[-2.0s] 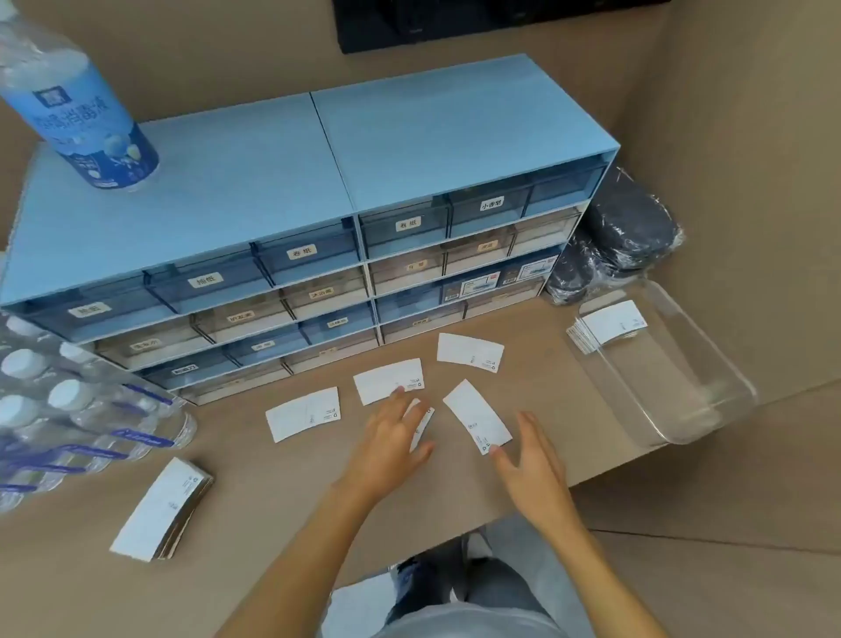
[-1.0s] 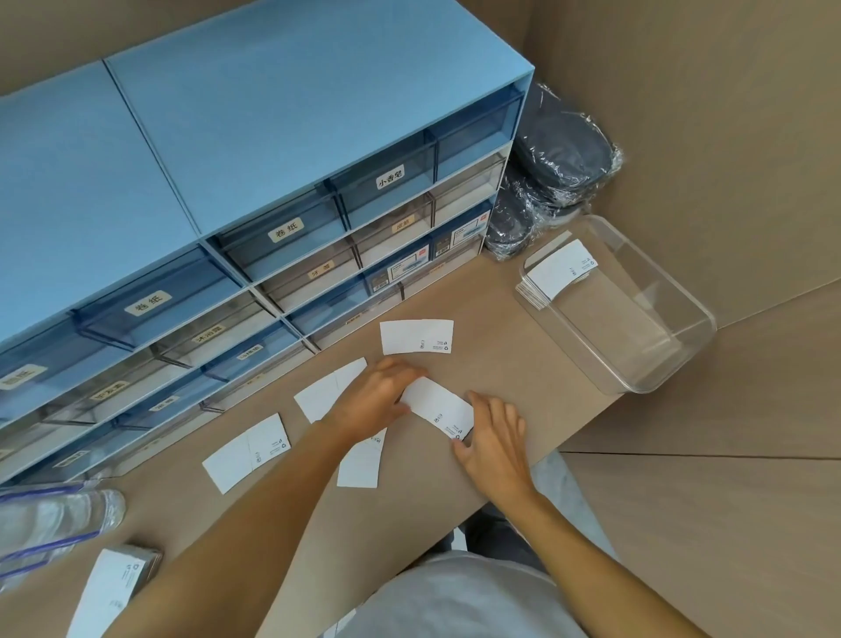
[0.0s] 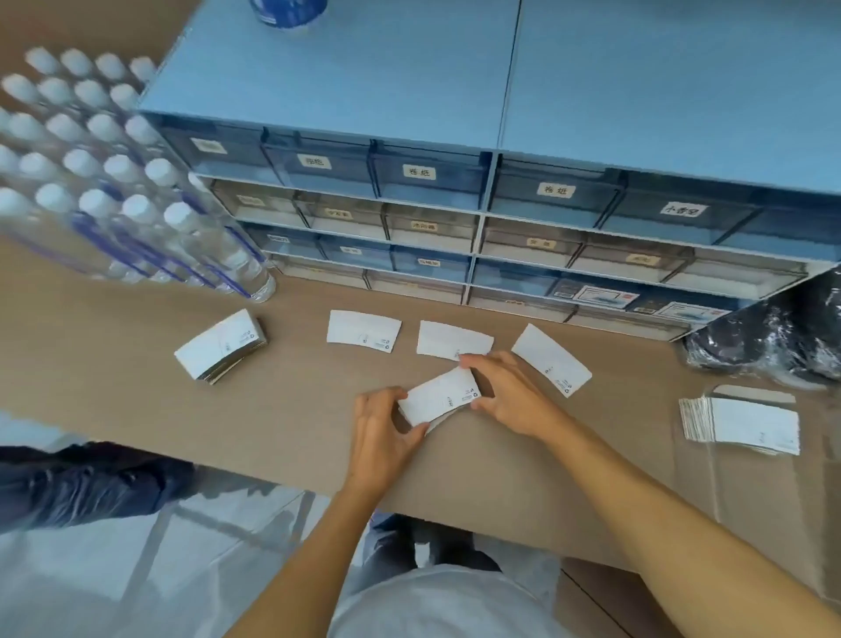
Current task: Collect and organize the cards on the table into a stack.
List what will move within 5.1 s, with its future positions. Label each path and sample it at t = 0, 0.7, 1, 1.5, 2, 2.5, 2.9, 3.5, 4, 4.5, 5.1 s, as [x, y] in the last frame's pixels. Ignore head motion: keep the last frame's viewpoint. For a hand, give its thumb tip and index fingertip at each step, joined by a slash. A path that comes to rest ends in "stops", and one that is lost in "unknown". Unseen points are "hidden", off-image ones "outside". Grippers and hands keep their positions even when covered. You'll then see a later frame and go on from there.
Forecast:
white curved card: [439, 396] [439, 399] [439, 401] [457, 410] [556, 366] [557, 361] [554, 362] [541, 360] [457, 340] [450, 340] [429, 330]
left hand: [428, 425]/[410, 395] [427, 432]/[408, 408] [423, 434]/[405, 408] [430, 434]/[415, 412] [517, 364]/[507, 357] [518, 355]/[512, 345] [515, 360]/[516, 348] [504, 366]/[504, 346] [422, 356]/[416, 342] [418, 356]/[408, 340] [395, 346]/[389, 328]
right hand: [472, 403]/[461, 357] [474, 402]/[453, 355] [471, 403]/[453, 361] [493, 421]/[479, 384] [575, 403]/[588, 373] [569, 406]/[587, 377] [571, 404]/[584, 373] [565, 395]/[574, 352] [482, 362]/[484, 326] [479, 370]/[482, 337] [457, 355]/[462, 322]

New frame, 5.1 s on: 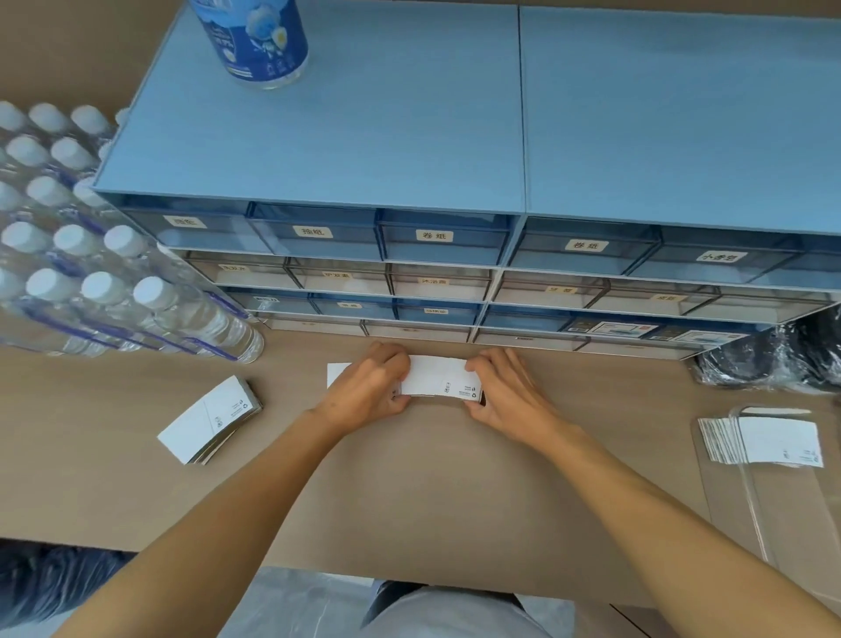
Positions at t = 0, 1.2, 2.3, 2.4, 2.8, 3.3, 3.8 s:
white curved card: [439, 378] [364, 384] [369, 390] [368, 391] [323, 392] [196, 415] [202, 418]
left hand: [404, 399]/[396, 380] [337, 400]/[336, 368] [340, 407]/[334, 384] [337, 408]/[330, 387] [294, 418]/[277, 407] [174, 458]/[143, 456] [185, 459]/[164, 437]
right hand: [471, 401]/[472, 365] [394, 402]/[396, 372] [402, 403]/[398, 376] [400, 404]/[395, 377] [355, 396]/[348, 373] [240, 410]/[222, 390] [244, 409]/[222, 394]

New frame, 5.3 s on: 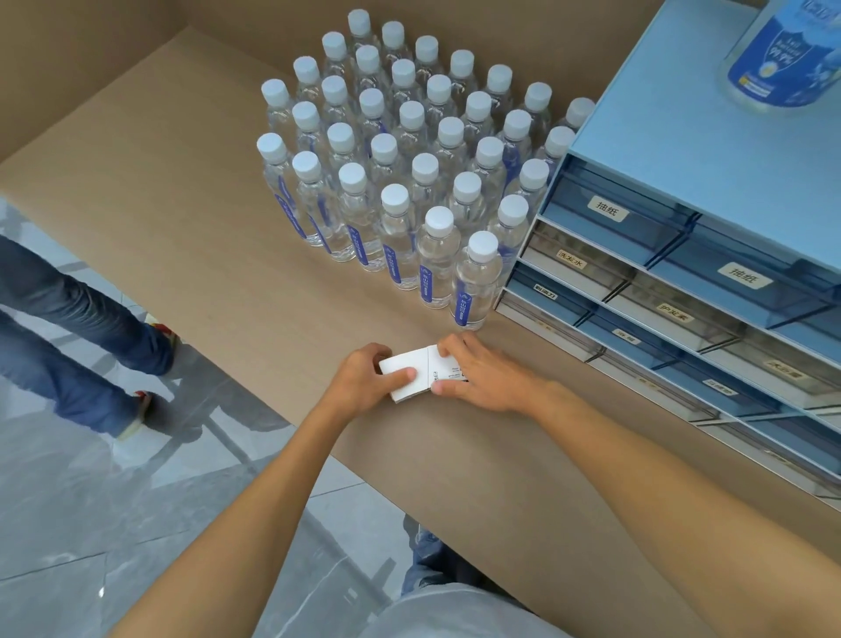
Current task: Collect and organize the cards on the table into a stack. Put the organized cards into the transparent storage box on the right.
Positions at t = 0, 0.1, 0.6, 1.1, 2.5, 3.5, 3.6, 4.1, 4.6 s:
white curved card: [422, 371] [419, 372] [432, 386] [473, 435] [683, 523] outside outside outside outside
left hand: [412, 372]/[394, 357] [414, 376]/[392, 358] [426, 396]/[402, 380] [471, 454]/[458, 401] [683, 546]/[684, 475] outside outside outside outside
right hand: [435, 385]/[443, 357] [435, 371]/[444, 357] [440, 392]/[449, 348] [486, 452]/[487, 394] [735, 516]/[724, 499] outside outside outside outside

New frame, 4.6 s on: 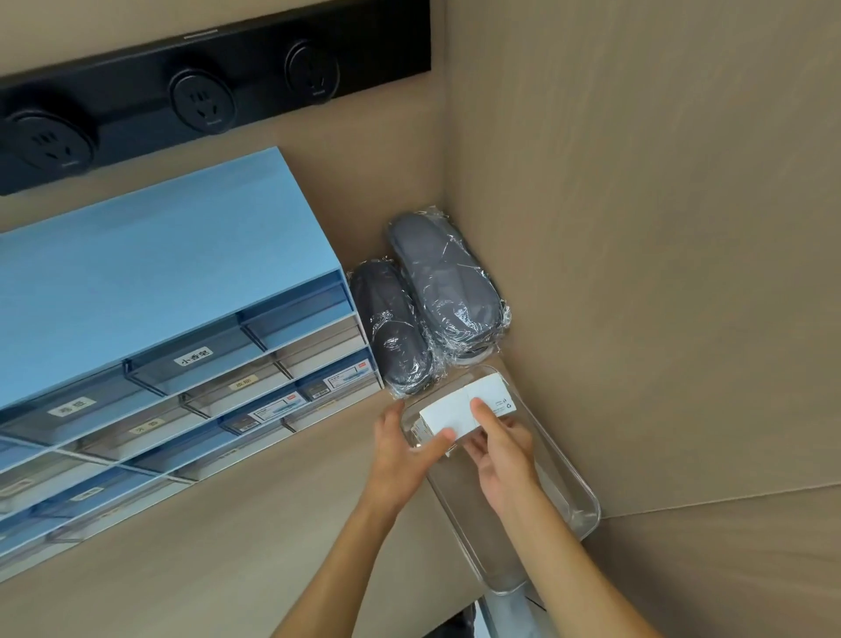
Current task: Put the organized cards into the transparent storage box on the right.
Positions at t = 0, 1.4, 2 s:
left hand: [455, 430]/[408, 398] [446, 455]/[418, 389] [452, 443]/[416, 392]

